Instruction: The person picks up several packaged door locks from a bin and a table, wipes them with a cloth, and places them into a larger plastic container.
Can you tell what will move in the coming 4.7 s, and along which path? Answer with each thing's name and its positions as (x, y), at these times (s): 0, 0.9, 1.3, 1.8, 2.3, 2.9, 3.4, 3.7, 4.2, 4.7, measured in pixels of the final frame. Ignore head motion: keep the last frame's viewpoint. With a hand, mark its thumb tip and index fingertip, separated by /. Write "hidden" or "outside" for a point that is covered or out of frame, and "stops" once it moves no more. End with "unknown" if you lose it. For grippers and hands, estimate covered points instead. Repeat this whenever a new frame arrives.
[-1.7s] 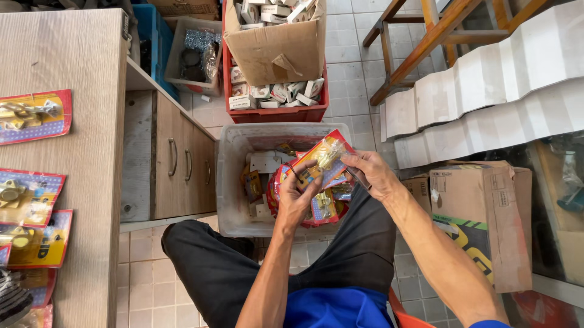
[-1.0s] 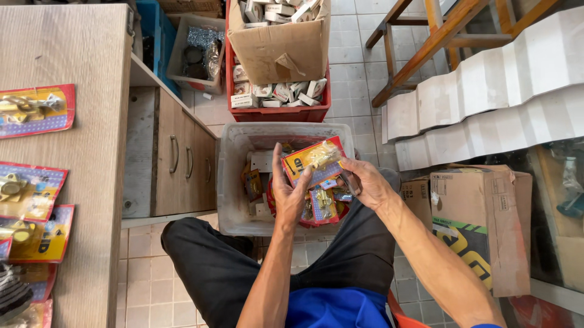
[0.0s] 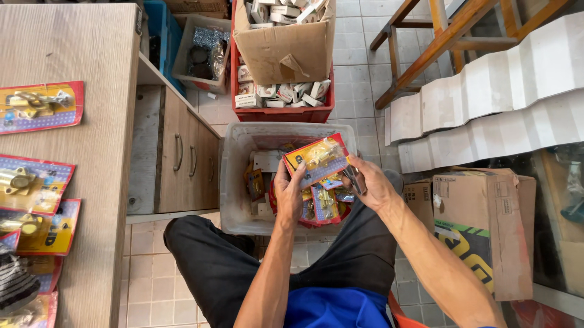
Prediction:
red and yellow door lock pack: (318, 159) (321, 149) (323, 152) (304, 149) (284, 152) (280, 157) (324, 163) (331, 167) (322, 170) hidden
silver and yellow stapler: (357, 180) (330, 194) (336, 195) (333, 188) (84, 152) (60, 154) stops
left hand: (305, 169)/(300, 160) (314, 165)/(310, 166) (335, 170)/(325, 167) (295, 159)/(297, 159) (269, 172)/(257, 165) (286, 169)/(285, 164) (303, 159)/(293, 152) (304, 153)/(296, 157) (318, 176)/(311, 179) (305, 179)/(319, 185)
right hand: (347, 159)/(345, 172) (316, 176)/(328, 195) (321, 183)/(328, 191) (319, 196)/(322, 192) (87, 169)/(70, 134) (265, 139)/(279, 104) (326, 151)/(327, 153) (333, 154)/(335, 158) (313, 158)/(315, 150) (286, 168)/(279, 154)

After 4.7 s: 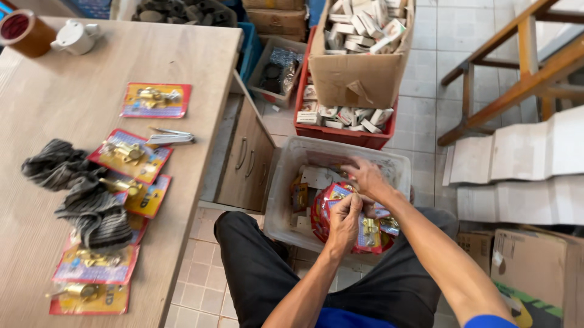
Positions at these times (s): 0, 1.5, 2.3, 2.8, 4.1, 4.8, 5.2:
red and yellow door lock pack: (156, 100) (393, 192) (405, 199) (396, 209) hidden hidden hidden
red and yellow door lock pack: (130, 155) (130, 155) (130, 155) (130, 155) (130, 151) (177, 96) (368, 160)
left hand: (363, 198)/(376, 207) (366, 185)/(384, 203) (380, 194)/(392, 211) (374, 193)/(380, 182) (335, 194)/(334, 186) (338, 195)/(347, 198) (351, 189)/(366, 195)
right hand: (343, 185)/(338, 170) (401, 199)/(398, 189) (416, 204)/(409, 196) (402, 220)/(383, 210) (151, 150)/(129, 154) (170, 87)/(172, 71) (382, 158)/(387, 159)

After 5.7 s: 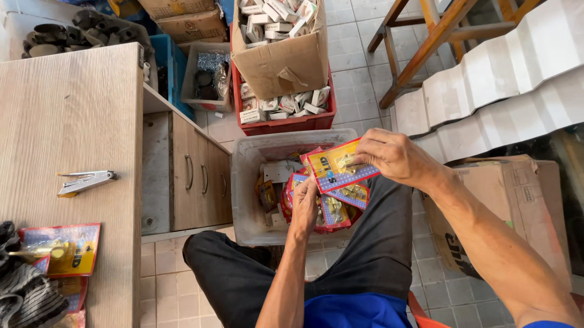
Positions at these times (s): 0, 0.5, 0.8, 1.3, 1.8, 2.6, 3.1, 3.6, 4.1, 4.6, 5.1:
red and yellow door lock pack: (342, 165) (350, 171) (347, 170) (350, 176) (341, 175) (337, 180) hidden hidden hidden hidden hidden
red and yellow door lock pack: (57, 250) (57, 250) (57, 250) (57, 250) (57, 250) (57, 250) (57, 250) (27, 240) (110, 222) (217, 169) (348, 159)
left hand: (317, 173)/(333, 198) (320, 175)/(339, 196) (319, 176)/(339, 201) (323, 182)/(337, 188) (322, 176)/(323, 167) (316, 170)/(310, 170) (306, 176)/(309, 180) (266, 192)/(282, 195) (269, 181)/(286, 182) (286, 174)/(306, 176) (309, 167)/(328, 190)
right hand: (354, 161)/(360, 163) (360, 171)/(368, 171) (359, 169)/(364, 169) (363, 173)/(370, 173) (344, 174)/(354, 173) (348, 180)/(338, 180) (307, 158)/(301, 154) (31, 259)/(35, 239) (114, 213)/(113, 216) (240, 150)/(232, 153) (372, 155)/(350, 158)

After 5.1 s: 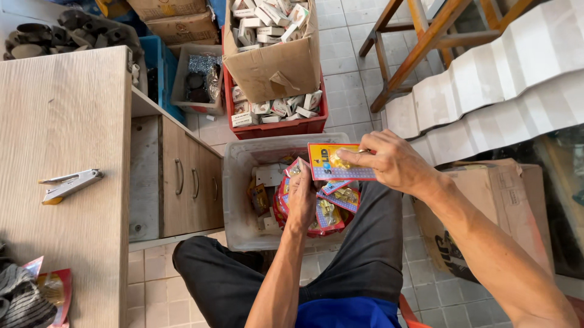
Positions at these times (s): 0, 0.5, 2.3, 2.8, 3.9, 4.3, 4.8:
red and yellow door lock pack: (341, 161) (344, 174) hidden hidden hidden hidden hidden
gray striped cloth: (20, 293) (20, 293) (16, 231) (9, 189) stops
red and yellow door lock pack: (26, 272) (26, 272) (26, 272) (37, 282) (335, 172) (337, 182) (332, 185)
left hand: (302, 169)/(321, 192) (310, 172)/(336, 183) (269, 194)/(276, 185) (273, 197)/(275, 186) (288, 180)/(318, 197) (320, 178)/(308, 161) (311, 181)/(312, 180)
right hand: (365, 157)/(343, 160) (366, 170)/(341, 173) outside (12, 288)/(10, 296) (362, 168)/(343, 171) (361, 180)/(344, 183) (330, 206)/(333, 204)

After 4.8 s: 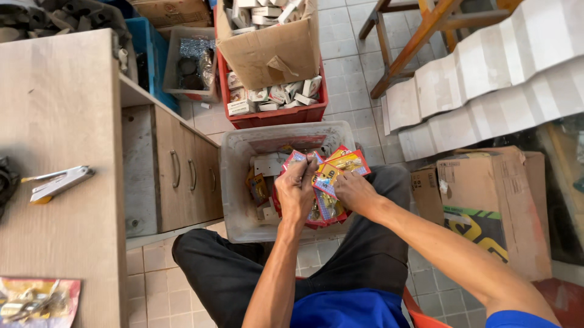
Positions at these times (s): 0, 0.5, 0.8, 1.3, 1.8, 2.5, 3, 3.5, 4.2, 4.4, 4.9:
red and yellow door lock pack: (36, 302) (36, 302) (26, 290) (220, 167) (342, 167) (350, 177) (344, 181) (340, 188) (309, 206) (307, 200) hidden
red and yellow door lock pack: outside outside outside outside outside outside outside outside outside outside (211, 181)
left hand: (316, 169)/(318, 168) (269, 167)/(271, 165) (242, 174)/(246, 173) (296, 172)/(306, 174) (320, 176)/(327, 194) (311, 178)/(339, 195) (319, 175)/(317, 161) (331, 168)/(331, 180) (289, 173)/(299, 176) (295, 180)/(302, 180) (300, 172)/(311, 180)
right hand: (334, 194)/(336, 192) (231, 226)/(234, 216) (42, 301)/(41, 279) (242, 164)/(237, 164) (360, 165)/(358, 166) (368, 175)/(367, 173) (356, 185)/(359, 184) (323, 208)/(325, 210) outside outside (220, 183)/(209, 180)

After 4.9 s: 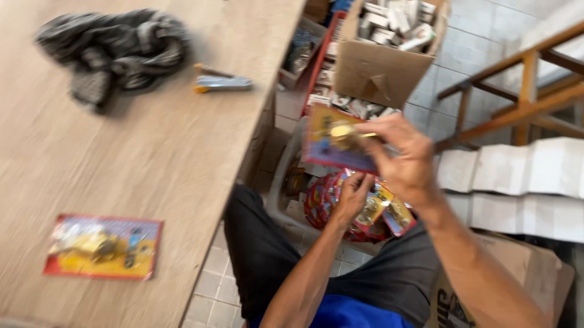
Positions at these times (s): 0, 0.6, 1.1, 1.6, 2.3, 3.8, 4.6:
red and yellow door lock pack: (345, 139) (419, 181) (425, 192) (423, 193) (409, 200) (400, 196) hidden
left hand: (375, 174)/(380, 186) (384, 180)/(389, 207) (397, 183)/(386, 210) (399, 183)/(413, 194) (380, 188)/(384, 184) (403, 180)/(400, 164) (369, 168)/(370, 169)
right hand: (355, 144)/(349, 137) (440, 182)/(436, 180) (442, 190)/(436, 194) (435, 194)/(431, 198) (426, 199)/(426, 204) (407, 195)/(406, 198) (368, 186)/(368, 183)

